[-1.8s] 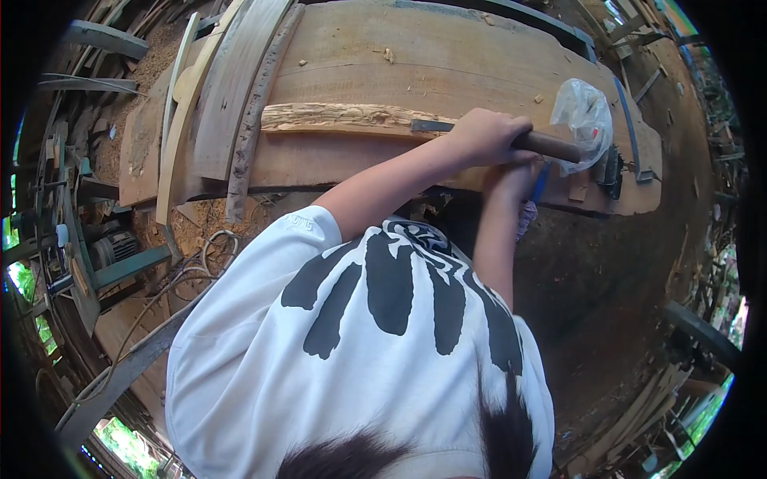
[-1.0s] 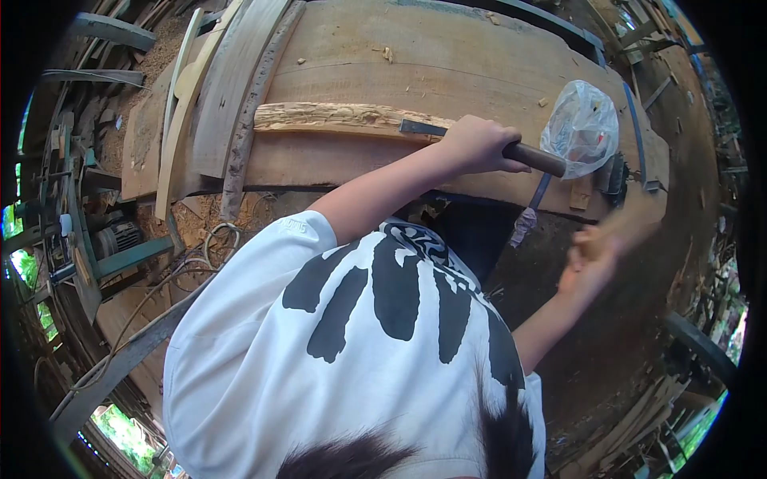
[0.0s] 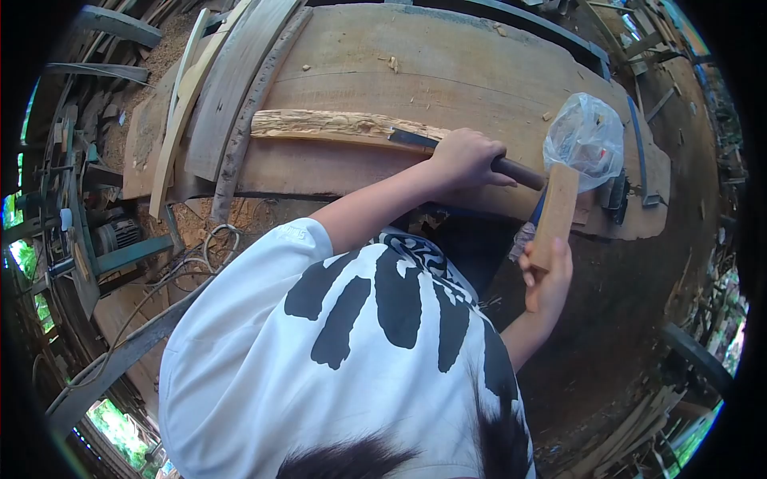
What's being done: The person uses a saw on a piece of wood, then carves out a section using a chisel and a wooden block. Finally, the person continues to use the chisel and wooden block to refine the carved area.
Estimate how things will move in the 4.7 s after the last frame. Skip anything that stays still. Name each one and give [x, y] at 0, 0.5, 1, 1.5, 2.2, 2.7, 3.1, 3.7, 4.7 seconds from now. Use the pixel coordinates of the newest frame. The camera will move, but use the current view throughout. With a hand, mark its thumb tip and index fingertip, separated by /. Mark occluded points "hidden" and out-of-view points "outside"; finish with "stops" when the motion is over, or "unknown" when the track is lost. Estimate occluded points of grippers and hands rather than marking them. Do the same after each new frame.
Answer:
wood-handled chisel: [472, 157] [477, 155] [475, 152] [471, 150] [468, 146] [462, 150] [460, 148] [465, 147] [346, 129]
wooden mallet block: [555, 217] [590, 222] [625, 244] [590, 226] [555, 223] [555, 204] [548, 212] [557, 215] [504, 141]
rough-edged wood workpiece: [354, 126] [354, 126] [354, 126] [354, 126] [354, 126] [354, 126] [354, 126] [354, 126] [331, 120]
left hand: [512, 187]/[493, 163] [514, 187]/[494, 159] [513, 183]/[493, 155] [514, 182]/[494, 153] [512, 179]/[491, 151] [508, 182]/[489, 154] [508, 185]/[488, 155] [513, 182]/[496, 151] [388, 129]/[362, 106]
right hand: [564, 236]/[545, 234] [590, 238]/[569, 230] [617, 264]/[596, 251] [597, 245]/[580, 235] [571, 246]/[552, 238] [561, 230]/[546, 230] [566, 238]/[544, 237] [569, 241]/[545, 231] [405, 139]/[423, 110]

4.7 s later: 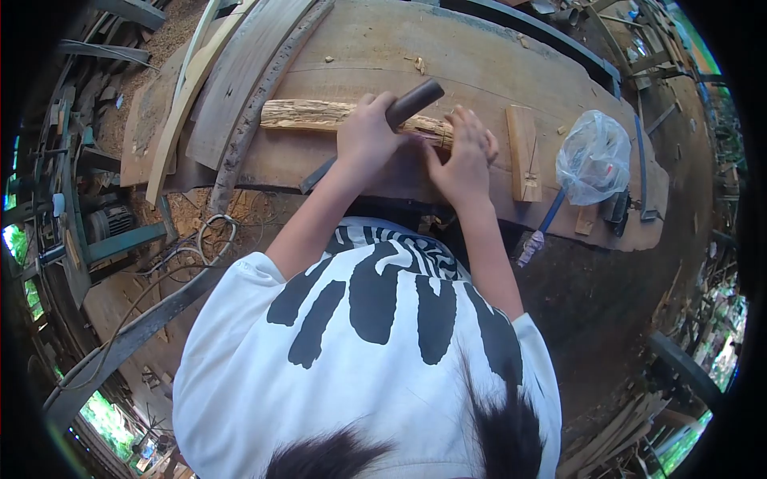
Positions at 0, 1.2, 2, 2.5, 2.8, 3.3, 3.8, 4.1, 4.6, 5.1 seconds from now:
wood-handled chisel: [374, 128] [168, 92] [182, 97] [184, 99] [179, 120] [186, 128] [155, 118] [157, 123] [196, 133] [186, 162]
rough-edged wood workpiece: [357, 117] [368, 126] [409, 123] stops
narrow bark-edged plank: [254, 104] [254, 104] [254, 104] [256, 110] [261, 119] [263, 128] [304, 102] stops
wide grey plank: [235, 79] [235, 79] [235, 79] [241, 71] [245, 82] [247, 95] [259, 84] stops
long curved pale wood strip: [187, 91] [190, 81] [198, 72] [200, 73] [194, 85] [204, 88] [205, 101] [205, 101] [222, 81] [217, 87]
thin whitish wood strip: [192, 48] [192, 48] [184, 48] [192, 42] [199, 33] [231, 22] stops
left hand: [417, 132]/[392, 107] [184, 83]/[173, 83] [201, 86]/[176, 87] [205, 98]/[178, 88] [200, 117]/[180, 103] [199, 121]/[184, 111] [169, 106]/[153, 93] [174, 111]/[157, 95] [223, 129]/[190, 131] [209, 162]/[188, 168]
right hand: [432, 144]/[452, 116] [426, 160]/[445, 131] [314, 156]/[306, 124] [222, 135]/[215, 106] [227, 151]/[216, 122] [257, 163]/[241, 138] [516, 171]/[518, 159] [527, 193]/[526, 183] [525, 203]/[523, 194] [530, 202]/[528, 196]

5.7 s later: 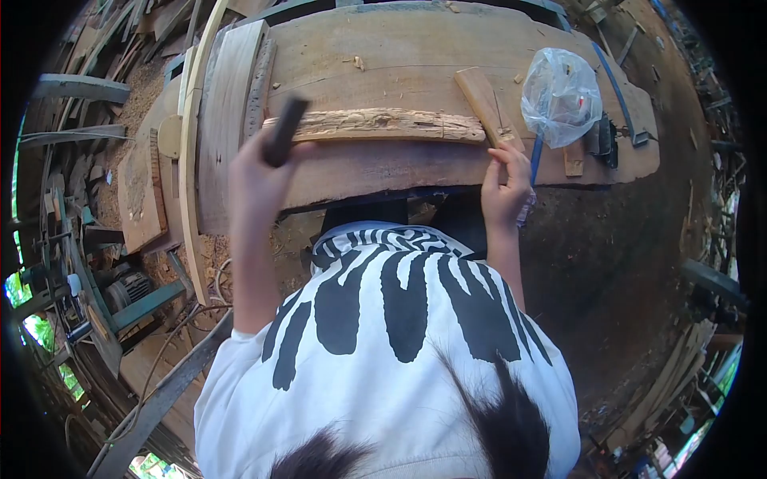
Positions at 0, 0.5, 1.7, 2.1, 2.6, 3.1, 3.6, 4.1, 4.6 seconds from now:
wood-handled chisel: [273, 150] [385, 122] [400, 114] [398, 113] [395, 116] [393, 119] [392, 114] stops
left hand: [310, 145]/[286, 141] [411, 122]/[394, 113] [414, 119]/[398, 112] [409, 120]/[393, 114] [406, 125]/[393, 116] [404, 126]/[397, 110] [402, 126]/[393, 117] [409, 122]/[392, 116] [409, 116]/[394, 109]
right hand: [497, 159]/[495, 152] [437, 147]/[450, 126] [449, 153]/[453, 131] stops

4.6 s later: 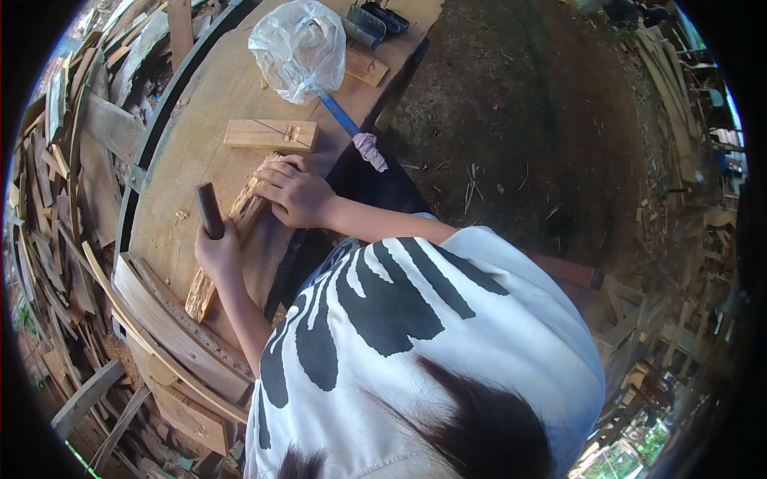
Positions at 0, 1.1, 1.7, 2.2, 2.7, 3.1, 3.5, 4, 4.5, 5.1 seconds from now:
wood-handled chisel: [215, 231] [224, 233] [214, 235] [162, 272] [287, 172] [280, 150] [277, 143] stops
wooden mallet block: [271, 135] [271, 135] [271, 135] [271, 135] [271, 135] [271, 135] [271, 135] [271, 135] [344, 139] [442, 33]
saw blade with cloth-wrapped handle: [338, 113] [335, 112] [359, 125] [359, 132] [386, 142] [374, 127] [374, 128] [321, 99] [271, 101] [271, 101]
left hand: [227, 217]/[218, 222] [230, 228]/[219, 231] [224, 232]/[213, 227] [167, 242]/[169, 253] [321, 164]/[300, 157] [310, 137]/[297, 130] [305, 130]/[295, 123] [299, 127]/[290, 120] [294, 126]/[284, 117] [299, 130]/[291, 125]
right hand: [274, 201]/[258, 191] [351, 139]/[358, 119] [390, 161]/[386, 147] [404, 171]/[406, 171] [412, 166]/[411, 171] [418, 160]/[414, 169] [424, 160]/[420, 170] [362, 117]/[364, 97] [311, 130]/[310, 128] [412, 52]/[436, 23]

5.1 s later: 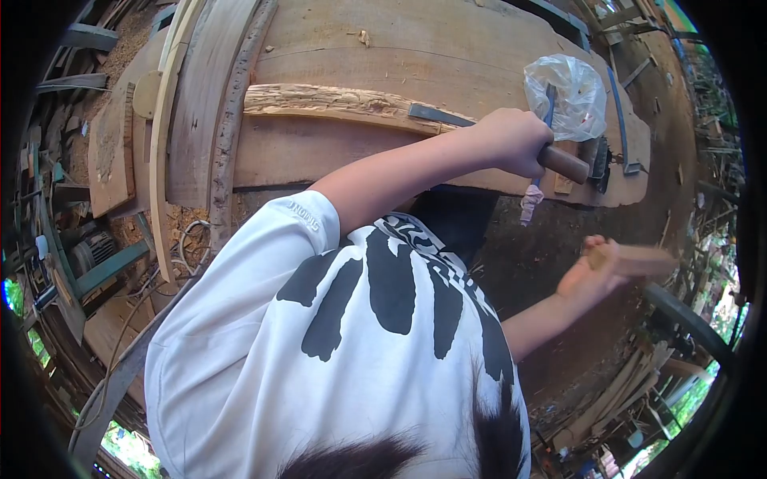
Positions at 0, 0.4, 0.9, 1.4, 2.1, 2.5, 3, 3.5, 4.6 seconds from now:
wood-handled chisel: [506, 139] [504, 135] [499, 134] [498, 133] [495, 132] [509, 142] [506, 137] [498, 133] [488, 127]
wooden mallet block: [630, 260] [580, 194] [610, 234] [598, 209] [596, 230] [602, 236] [597, 229] [608, 212] [596, 202]
left hand: [535, 169]/[532, 154] [532, 160]/[531, 148] [525, 160]/[525, 149] [526, 162]/[526, 150] [521, 159]/[521, 148] [538, 169]/[541, 157] [535, 164]/[539, 152] [526, 157]/[528, 146] [519, 152]/[521, 141]
right hand: [623, 256]/[634, 252] [572, 216]/[584, 192] [601, 216]/[600, 210] [601, 223]/[609, 215] [591, 222]/[591, 213] [609, 245]/[608, 230] [604, 241]/[602, 222] [595, 212]/[597, 198] [602, 215]/[593, 199]

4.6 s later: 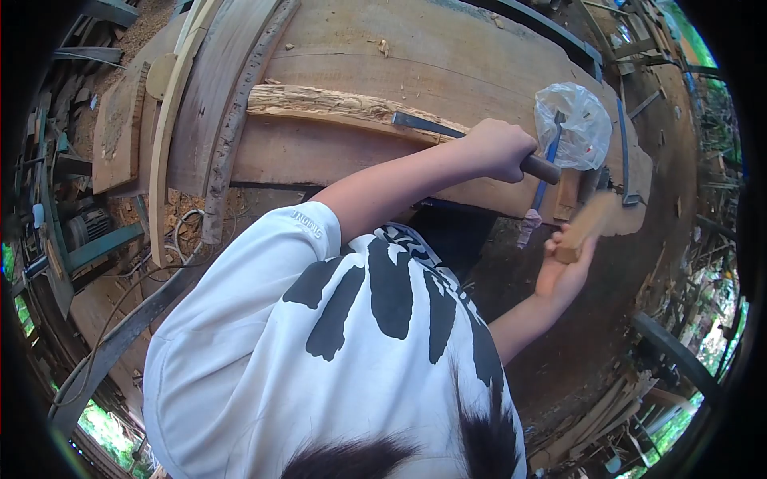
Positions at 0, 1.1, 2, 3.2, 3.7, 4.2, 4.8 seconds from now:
wood-handled chisel: [485, 144] [471, 138] [479, 143] [483, 143] [480, 147] [479, 142] [475, 140]
wooden mallet block: [587, 226] [553, 205] [586, 222] [592, 236] [605, 260] [556, 217] [557, 217]
right hand: [591, 238]/[584, 223] [560, 222]/[554, 204] [591, 238]/[582, 219] [593, 251]/[590, 228] [600, 258]/[593, 235] [559, 229]/[537, 217] [557, 229]/[538, 218]

